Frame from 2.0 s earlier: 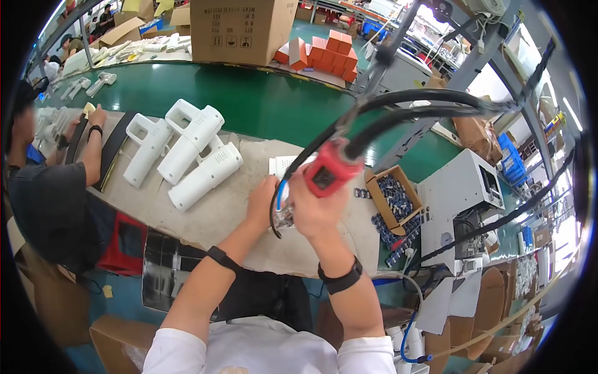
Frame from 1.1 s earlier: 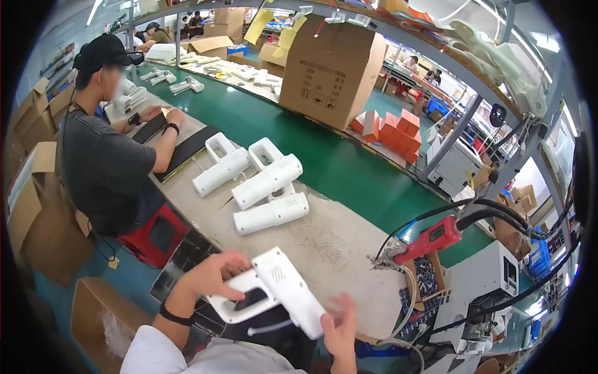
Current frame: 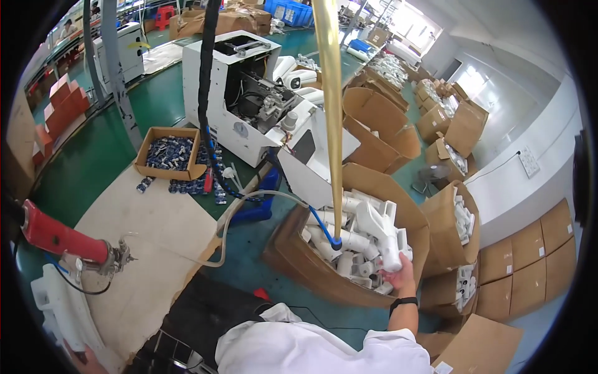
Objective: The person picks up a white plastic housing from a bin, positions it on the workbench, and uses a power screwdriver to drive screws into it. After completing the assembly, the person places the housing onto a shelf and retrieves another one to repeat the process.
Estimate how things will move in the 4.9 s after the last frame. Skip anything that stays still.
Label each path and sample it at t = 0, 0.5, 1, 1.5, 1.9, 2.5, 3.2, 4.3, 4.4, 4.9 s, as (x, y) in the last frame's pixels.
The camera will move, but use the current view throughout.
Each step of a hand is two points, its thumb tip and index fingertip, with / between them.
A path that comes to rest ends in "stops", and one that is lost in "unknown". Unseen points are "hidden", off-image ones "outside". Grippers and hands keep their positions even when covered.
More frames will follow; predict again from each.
red power screwdriver: (65, 240) (65, 240) (70, 175) (83, 163) (80, 176) (76, 179) (75, 170) (52, 214) (52, 217) (42, 231)
white plastic housing: (87, 311) (101, 305) (111, 295) (120, 291) (119, 292) (117, 292) (123, 282) (129, 269) (126, 269) (120, 267)
right hand: (403, 253)/(386, 255) (266, 322)/(228, 297) (60, 191)/(67, 176) (72, 179)/(76, 175) (71, 196)/(76, 194) (68, 199)/(71, 193) (66, 182)/(67, 169) (49, 226)/(49, 217) (48, 232)/(47, 219) (42, 247)/(37, 228)

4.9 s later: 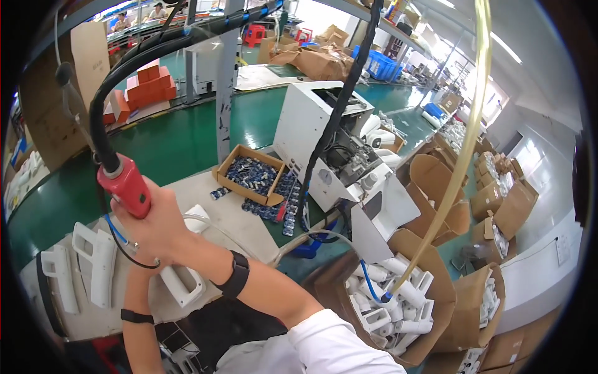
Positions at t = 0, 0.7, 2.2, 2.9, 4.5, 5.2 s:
red power screwdriver: (130, 194) (207, 183) (206, 153) (217, 154) (242, 161) (209, 182)
white plastic housing: (183, 252) (188, 261) (184, 250) (183, 249) (168, 223) (165, 228)
left hand: (180, 257)/(165, 227) (193, 261)/(171, 241) (186, 258)/(156, 239) (188, 263)/(152, 240) (173, 244)/(145, 227) (172, 249)/(146, 231)
right hand: (118, 205)/(121, 186) (141, 203)/(146, 204) (105, 198)/(107, 196) (114, 200)/(116, 198) (136, 208)/(141, 201) (129, 221)/(131, 212)

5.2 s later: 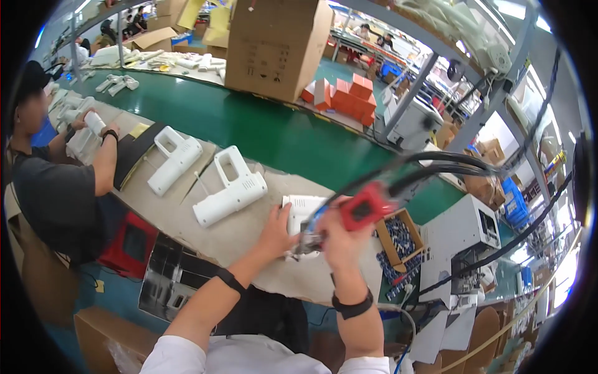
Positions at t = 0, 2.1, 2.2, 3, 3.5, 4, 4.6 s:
red power screwdriver: (357, 211) (281, 127) (281, 127) (409, 220) (442, 241) (438, 238) (404, 226)
white plastic housing: hidden hidden (199, 167) (256, 247) (281, 249) (285, 235) (280, 242)
right hand: (329, 204)/(337, 200) outside outside (392, 213)/(404, 206) (423, 238)/(431, 232) (418, 227)/(425, 221) (390, 201)/(394, 200)

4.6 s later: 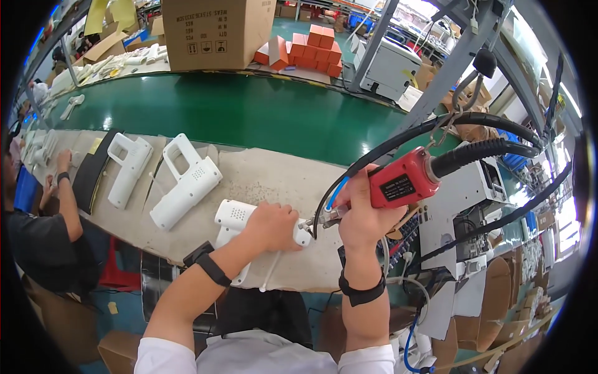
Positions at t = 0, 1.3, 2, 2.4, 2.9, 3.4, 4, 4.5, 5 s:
red power screwdriver: (394, 185) (356, 182) (338, 148) (378, 156) (334, 173) (338, 138) (307, 150) (318, 159) (365, 167)
white plastic housing: (250, 229) (256, 232) (275, 238) (282, 230) (281, 233) (290, 231) (288, 231) (285, 233) (287, 223)
left hand: (299, 248)/(287, 223) (261, 242)/(260, 194) (282, 255)/(268, 214) (288, 247)/(272, 210) (286, 237)/(275, 202) (278, 243)/(261, 203) (280, 240)/(263, 203) (282, 244)/(259, 198) (282, 243)/(258, 198)
right hand: (359, 169)/(365, 166) (326, 183)/(330, 184) (296, 142)/(296, 150) (316, 148)/(320, 149) (299, 176)/(303, 176) (282, 137)/(284, 139) (262, 145)/(266, 148) (259, 161)/(264, 159) (296, 157)/(304, 151)

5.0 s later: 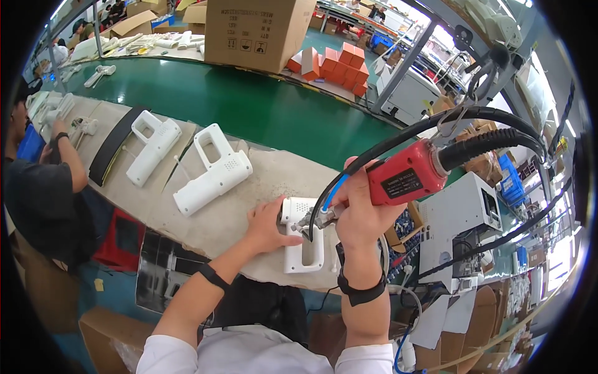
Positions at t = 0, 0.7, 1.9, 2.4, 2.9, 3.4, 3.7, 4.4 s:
red power screwdriver: (397, 180) (348, 178) (432, 219) (342, 197) (410, 195) (373, 175) stops
white plastic housing: (306, 224) (309, 233) (314, 198) (306, 196) (285, 218) (279, 285) (340, 350) hidden
white plastic housing: (214, 175) (214, 175) (214, 175) (214, 175) (214, 175) (214, 175) (221, 169) (250, 208)
left hand: (300, 242)/(282, 198) (303, 246)/(284, 199) (303, 220)/(287, 184) (304, 219)/(289, 185) (271, 235)/(259, 196) (213, 267)/(209, 220) (193, 211)/(191, 181) (255, 249)/(277, 225)
right hand: (357, 163)/(362, 160) (319, 172)/(320, 174) (381, 197)/(382, 191) (321, 192)/(326, 189) (401, 211)/(424, 198) (326, 311)/(324, 288) (372, 371)/(380, 347) outside

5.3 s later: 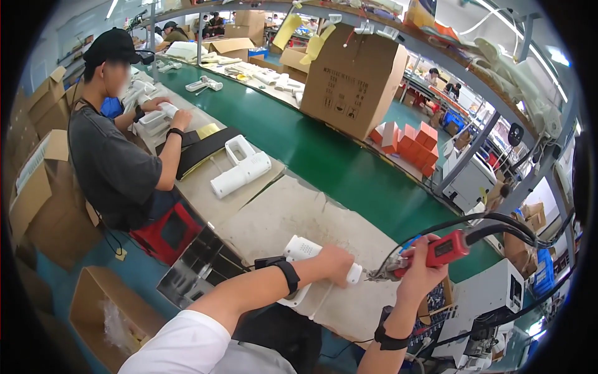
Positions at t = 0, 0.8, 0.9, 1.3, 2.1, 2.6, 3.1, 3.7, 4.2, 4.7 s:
red power screwdriver: (435, 254) (440, 241) (439, 240) (429, 245) (444, 261) (428, 229) (448, 247) (412, 253) (419, 220) (392, 217)
white plastic housing: (312, 265) (311, 266) (311, 266) (311, 265) (318, 270) (334, 282) (344, 279) (342, 277) (345, 281) (347, 281)
left hand: (342, 286)/(341, 266) (348, 287)/(349, 269) (349, 288)/(350, 269) (349, 286)/(350, 267) (304, 278)/(315, 250) (332, 295)/(332, 263) (341, 293)/(339, 262) (336, 281)/(336, 251) (335, 285)/(335, 254) (338, 286)/(336, 260)
right hand: (423, 236)/(429, 235) (418, 227)/(418, 229) (418, 227)/(417, 229) (408, 230)/(408, 232) (419, 246)/(420, 245) (403, 217)/(403, 220) (419, 229)/(420, 232) (394, 241)/(395, 244) (396, 207)/(395, 210) (372, 206)/(374, 209)

